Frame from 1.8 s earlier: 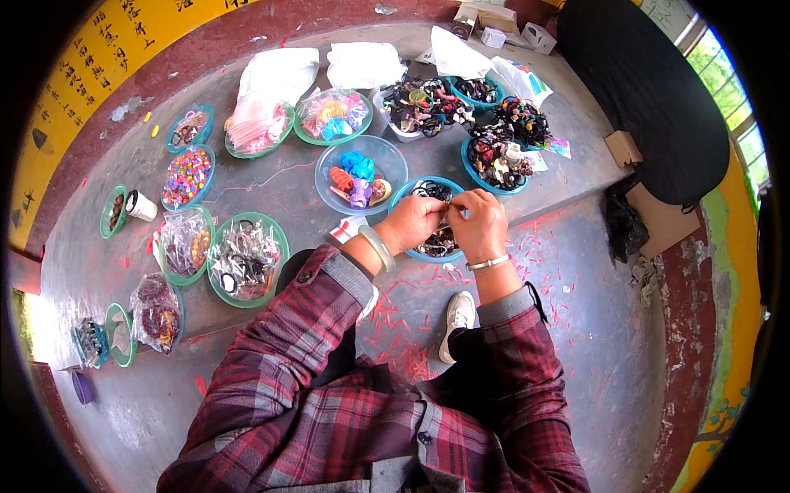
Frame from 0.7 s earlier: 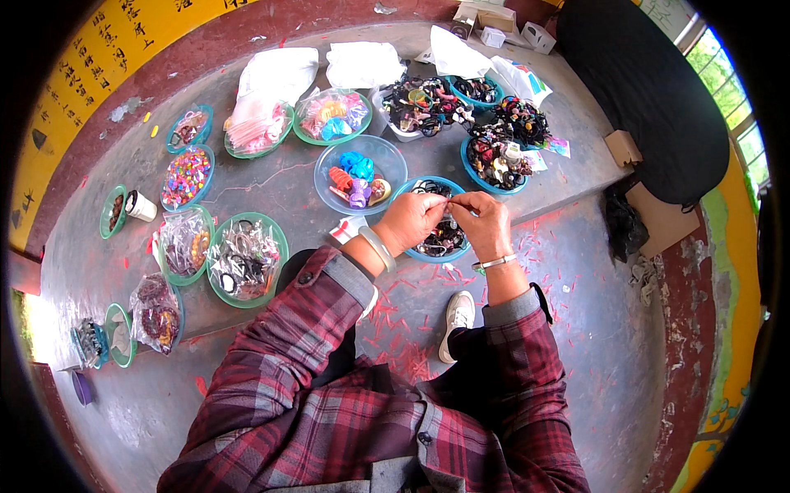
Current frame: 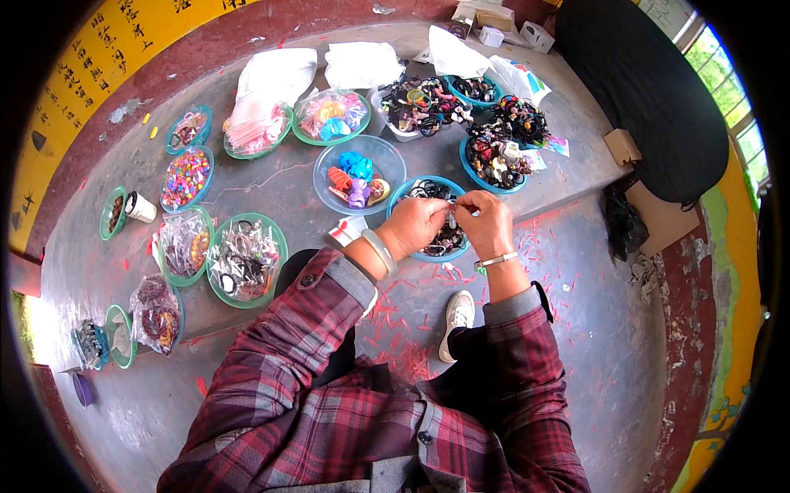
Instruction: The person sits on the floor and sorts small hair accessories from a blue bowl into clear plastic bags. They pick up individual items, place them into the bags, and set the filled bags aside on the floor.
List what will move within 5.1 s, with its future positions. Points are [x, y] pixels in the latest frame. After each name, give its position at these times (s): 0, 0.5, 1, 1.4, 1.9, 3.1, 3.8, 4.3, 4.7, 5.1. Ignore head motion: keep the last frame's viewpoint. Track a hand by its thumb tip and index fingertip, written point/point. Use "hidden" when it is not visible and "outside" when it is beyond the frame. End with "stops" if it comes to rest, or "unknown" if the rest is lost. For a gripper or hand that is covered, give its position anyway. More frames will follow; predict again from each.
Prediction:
dark hair tie: [454, 205] [454, 204] [448, 210] [454, 204] [453, 220] [460, 224] [464, 229] [460, 226] [461, 228] [468, 227]
small clear plastic bag: hidden hidden hidden hidden [441, 206] [450, 212] [456, 217] [453, 214] [455, 216] [466, 226]
left hand: [447, 212]/[449, 210] [445, 208]/[447, 206] [442, 216]/[448, 210] [445, 210]/[451, 204] [435, 192]/[445, 194] [442, 198]/[448, 202] [453, 207]/[459, 211] [449, 204]/[456, 210] [451, 206]/[458, 211] [453, 206]/[466, 213]
right hand: [461, 209]/[461, 205] [457, 208]/[457, 202] [457, 211]/[457, 208] [460, 208]/[462, 206] [510, 203]/[507, 202] [558, 280]/[566, 281] [578, 262]/[580, 262] [571, 267]/[594, 268] [568, 235]/[560, 231] [481, 230]/[483, 219]

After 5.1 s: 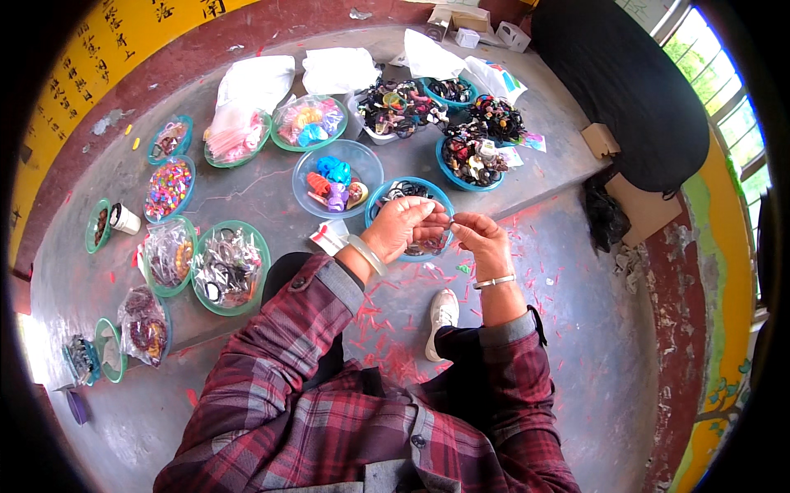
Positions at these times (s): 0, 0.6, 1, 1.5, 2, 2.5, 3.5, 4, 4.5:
left hand: [429, 204]/[441, 211] [435, 216]/[443, 216] [431, 210]/[443, 214] [429, 209]/[442, 213] [433, 212]/[441, 215] [437, 217]/[447, 225] [442, 220]/[448, 228] [441, 228]/[445, 227] [439, 221]/[443, 227]
right hand: [457, 226]/[459, 216] [455, 226]/[454, 219] [460, 228]/[456, 217] [463, 229]/[456, 222] [468, 224]/[467, 206] [454, 229]/[456, 225] [464, 230]/[462, 226] [463, 228]/[467, 221] [466, 233]/[470, 232]

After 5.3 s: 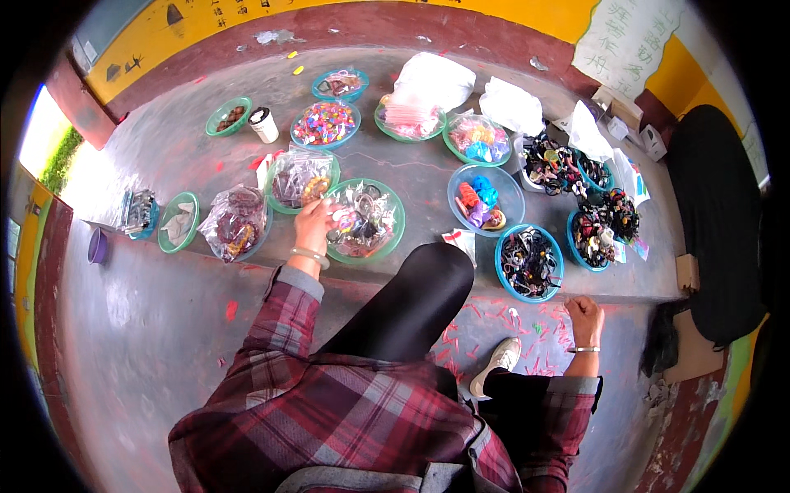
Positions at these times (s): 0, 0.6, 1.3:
left hand: [330, 200]/[336, 201] [338, 202]/[339, 199] [395, 212]/[396, 216]
right hand: [569, 301]/[572, 303] [556, 304]/[560, 306] [548, 370]/[550, 369]

